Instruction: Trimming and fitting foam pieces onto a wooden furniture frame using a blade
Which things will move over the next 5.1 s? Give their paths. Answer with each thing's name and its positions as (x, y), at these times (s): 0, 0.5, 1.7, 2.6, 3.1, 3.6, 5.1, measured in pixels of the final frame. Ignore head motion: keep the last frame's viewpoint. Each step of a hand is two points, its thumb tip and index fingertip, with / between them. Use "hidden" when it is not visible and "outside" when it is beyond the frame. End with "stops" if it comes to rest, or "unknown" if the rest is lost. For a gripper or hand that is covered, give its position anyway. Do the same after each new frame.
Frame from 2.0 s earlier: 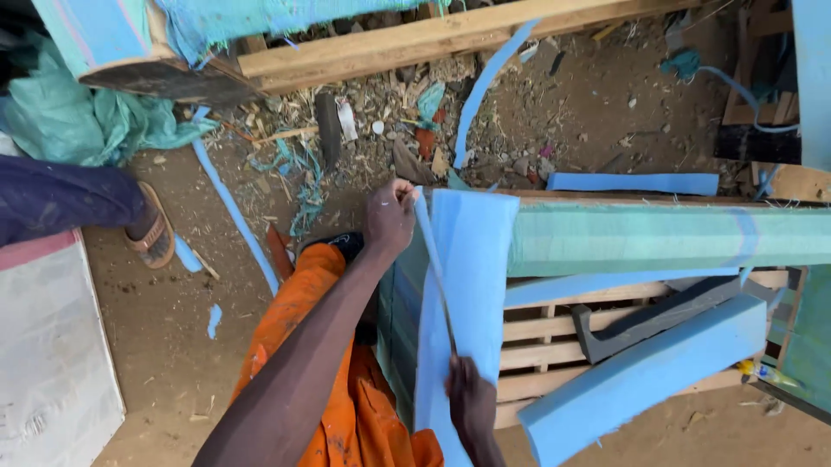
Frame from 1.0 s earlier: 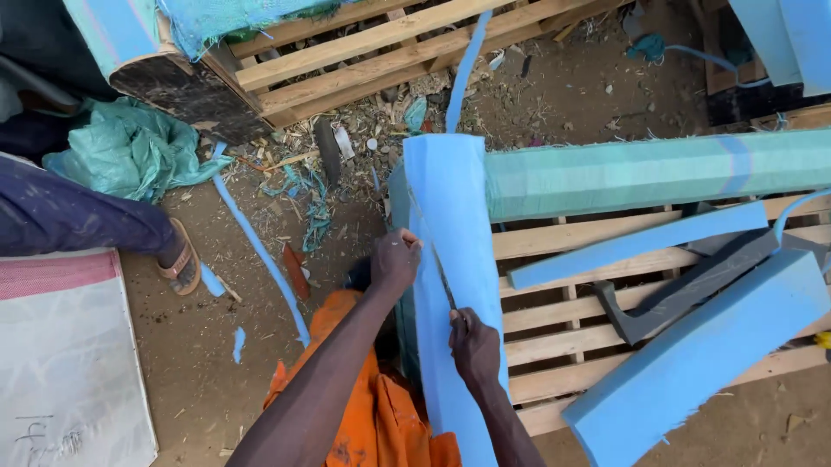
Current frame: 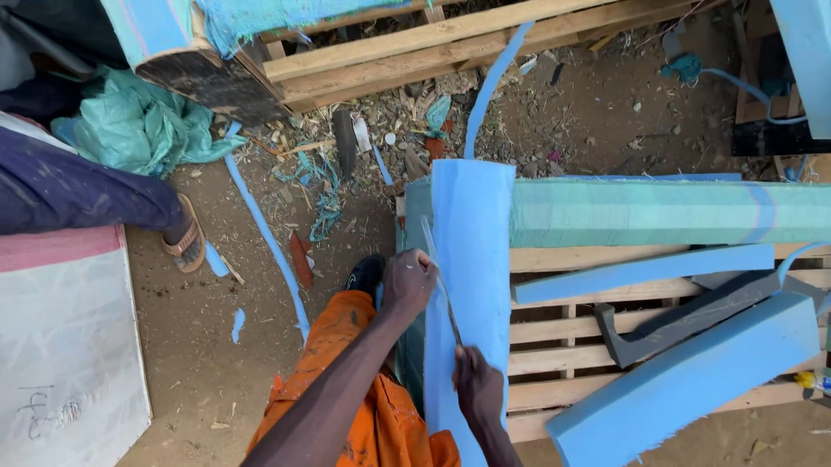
long knife blade: (449, 309) (442, 316) (456, 380) (458, 442) (451, 461) (449, 438) (438, 449)
jagged blue foam sliver: (438, 279) (427, 289) (355, 223) stops
small blue foam sliver: hidden hidden (436, 313) (439, 348) (407, 319) (359, 332) (359, 332)
left hand: (433, 264)/(428, 272) (410, 262)/(410, 266) (444, 339)/(437, 345) (428, 348)/(425, 351) (391, 354)/(391, 359) (433, 440)/(433, 437) (430, 435)/(429, 439)
right hand: (462, 347)/(455, 375) (456, 353)/(452, 378) (467, 436)/(461, 463) outside outside outside outside

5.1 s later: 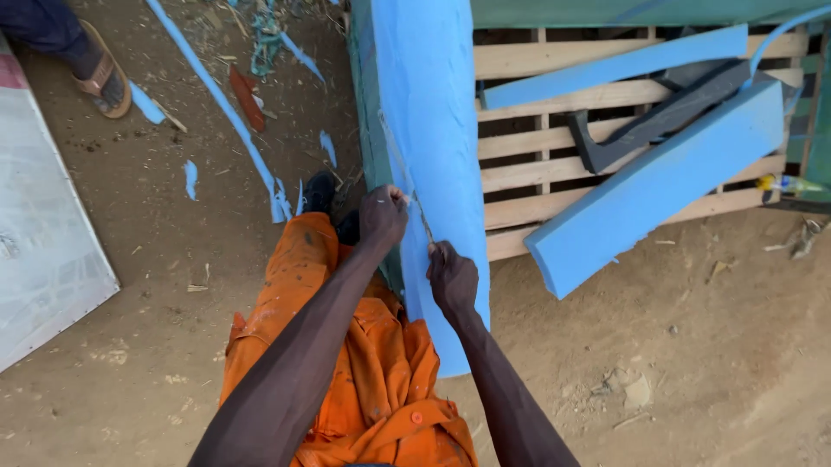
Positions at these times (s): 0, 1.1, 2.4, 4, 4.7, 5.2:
long knife blade: (412, 192) (437, 304) (445, 373) (432, 246) (426, 219) (404, 137)
long thin blue foam strip: (409, 201) (389, 206) (395, 193) (277, 158) (314, 120) (314, 120)
left hand: (404, 198)/(403, 203) (366, 210)/(368, 210) (425, 310)/(415, 314) (368, 219)/(317, 204) (307, 167)/(296, 173) (307, 172)/(298, 174)
right hand: (434, 244)/(431, 269) (451, 344)/(451, 365) (454, 409)/(454, 421) (451, 306)/(443, 317) (469, 275)/(470, 281) (432, 202)/(437, 190)

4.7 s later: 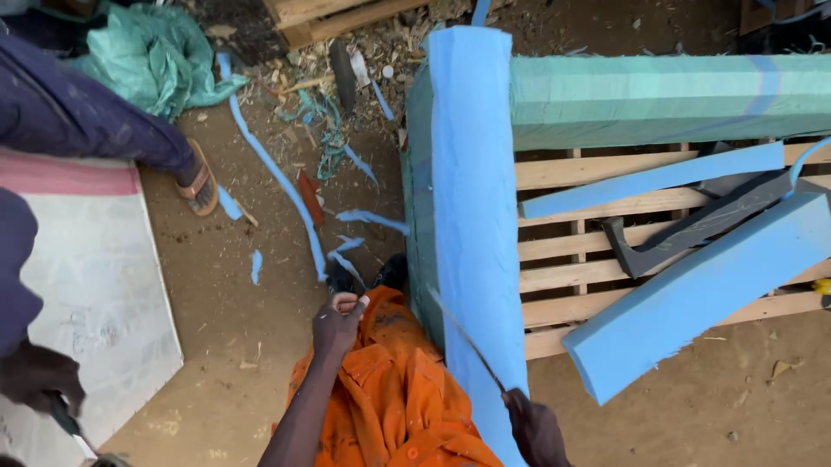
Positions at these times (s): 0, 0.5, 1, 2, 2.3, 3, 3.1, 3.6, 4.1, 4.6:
long knife blade: (470, 344) (451, 262) (454, 188) (463, 104) (469, 300) (465, 383) outside outside (461, 308) (438, 81)
left hand: (367, 300)/(356, 301) (367, 306)/(358, 304) (372, 330)/(369, 321) (422, 288)/(421, 285) (386, 233)/(385, 231) (389, 295)/(391, 292) (392, 338)/(394, 337) (388, 373)/(388, 371) (403, 274)/(403, 270) (428, 197)/(433, 186)
right hand: (512, 406)/(512, 412) (475, 325)/(480, 312) (477, 240)/(482, 249) (480, 159)/(486, 167) (488, 344)/(490, 352) (489, 442)/(492, 432) outside outside unknown

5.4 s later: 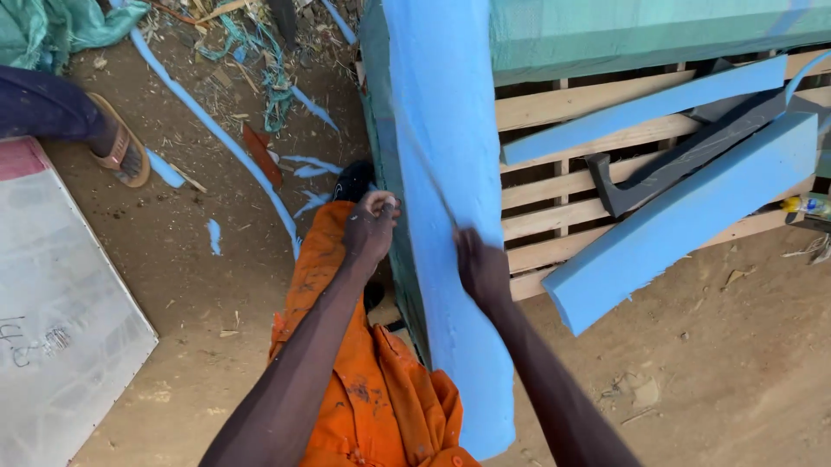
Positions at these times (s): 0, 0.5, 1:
long knife blade: (428, 175) (425, 203) (455, 312)
left hand: (391, 200)/(392, 193) (356, 239)/(363, 229) (326, 199)/(332, 190)
right hand: (456, 242)/(462, 251) (460, 286)/(463, 291) (492, 381)/(486, 372)

